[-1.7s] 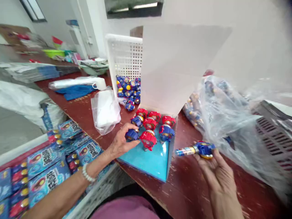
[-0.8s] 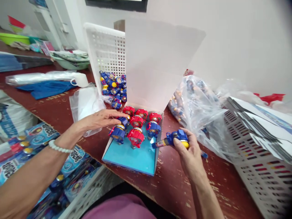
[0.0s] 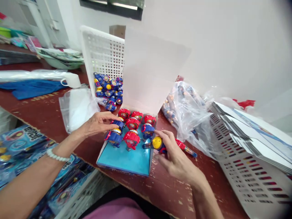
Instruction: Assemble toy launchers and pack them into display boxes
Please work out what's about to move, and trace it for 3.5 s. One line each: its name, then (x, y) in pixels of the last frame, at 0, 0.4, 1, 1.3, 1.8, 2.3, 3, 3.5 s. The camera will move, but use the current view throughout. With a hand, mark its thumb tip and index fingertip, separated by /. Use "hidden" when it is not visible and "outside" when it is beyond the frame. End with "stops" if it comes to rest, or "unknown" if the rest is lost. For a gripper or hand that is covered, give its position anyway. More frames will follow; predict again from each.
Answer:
blue toy top launcher: (157, 144) (154, 140) (149, 142) (148, 140) (145, 144) stops
red toy top launcher: (183, 147) (183, 147) (183, 147) (183, 147) (183, 147) (186, 148) (146, 172) (110, 166)
left hand: (119, 126)/(121, 121) (119, 124)/(120, 120) (130, 138)/(137, 131) (130, 138)/(137, 130) (130, 136)/(137, 130) (133, 158)/(141, 143) (118, 171)/(124, 175) (109, 142)/(109, 131)
right hand: (156, 153)/(154, 130) (146, 150)/(152, 130) (136, 144)/(144, 132) (136, 139)/(143, 132) (166, 135)/(167, 127) (186, 149)/(194, 138) (148, 175)/(156, 149) (120, 169)/(120, 148)

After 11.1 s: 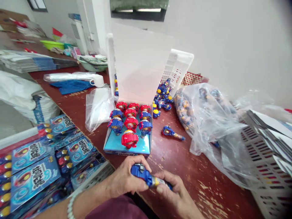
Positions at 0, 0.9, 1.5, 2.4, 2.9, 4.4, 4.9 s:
blue toy launcher head: (142, 174) (138, 166) (137, 171) (98, 153) (99, 156) (100, 140) (110, 138)
printed launcher handle tube: (162, 183) (153, 175) (150, 182) (119, 171) (113, 172) hidden hidden
left hand: (148, 188)/(150, 174) (143, 172)/(143, 162) (141, 182)/(142, 170) (106, 151)/(106, 139) (111, 153)/(111, 145) (107, 145)/(114, 145) (112, 143)/(123, 132)
right hand: (158, 187)/(154, 180) (152, 182)/(152, 168) (148, 183)/(150, 196) (125, 164)/(119, 180) (112, 176)/(113, 184) (148, 167)/(146, 163) (162, 132)/(166, 125)

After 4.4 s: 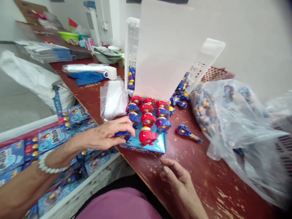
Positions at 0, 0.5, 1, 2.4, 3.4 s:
blue toy launcher head: (122, 136) (127, 135) (213, 155) stops
blue toy top launcher: (186, 133) (183, 130) (181, 135) (177, 153) (183, 123)
blue cardboard display box: (146, 128) (146, 128) (146, 128) (146, 128) (159, 142)
left hand: (125, 140)/(132, 142) (129, 138)/(140, 129) unknown
right hand: (165, 167)/(161, 162) (177, 131)/(181, 124) (180, 138)/(189, 125) (180, 157)/(180, 142) (196, 139)/(193, 119)

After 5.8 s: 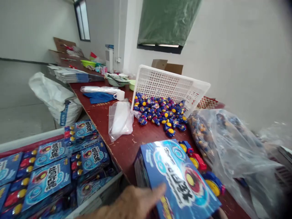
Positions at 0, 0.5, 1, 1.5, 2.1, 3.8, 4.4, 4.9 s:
clear plastic bag: (120, 120) (121, 117) (138, 128) (153, 126) (163, 127) (182, 113) (235, 120) (243, 111)
left hand: outside/(170, 188) (122, 116)/(121, 119) (154, 108)/(150, 110) (167, 98)/(161, 105) (158, 86)/(152, 96) (219, 50)/(212, 59) (257, 111)/(233, 80) (218, 81)/(213, 71)

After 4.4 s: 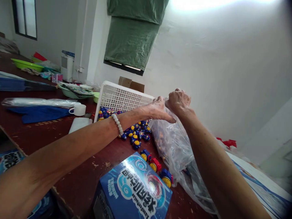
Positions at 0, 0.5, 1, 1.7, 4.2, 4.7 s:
blue cardboard display box: (134, 190) (134, 190) (134, 190) (134, 190) outside outside
clear plastic bag: (170, 128) (172, 122) (170, 125) (160, 137) (145, 160) (138, 162)
left hand: (173, 122)/(164, 103) (156, 104)/(154, 96) (167, 92)/(164, 85) (143, 104)/(150, 99) (114, 176)/(119, 174) (115, 176)/(116, 166)
right hand: (167, 100)/(169, 101) (174, 102)/(170, 97) (172, 107)/(170, 101) (184, 124)/(174, 126) (163, 204)/(158, 194) unknown

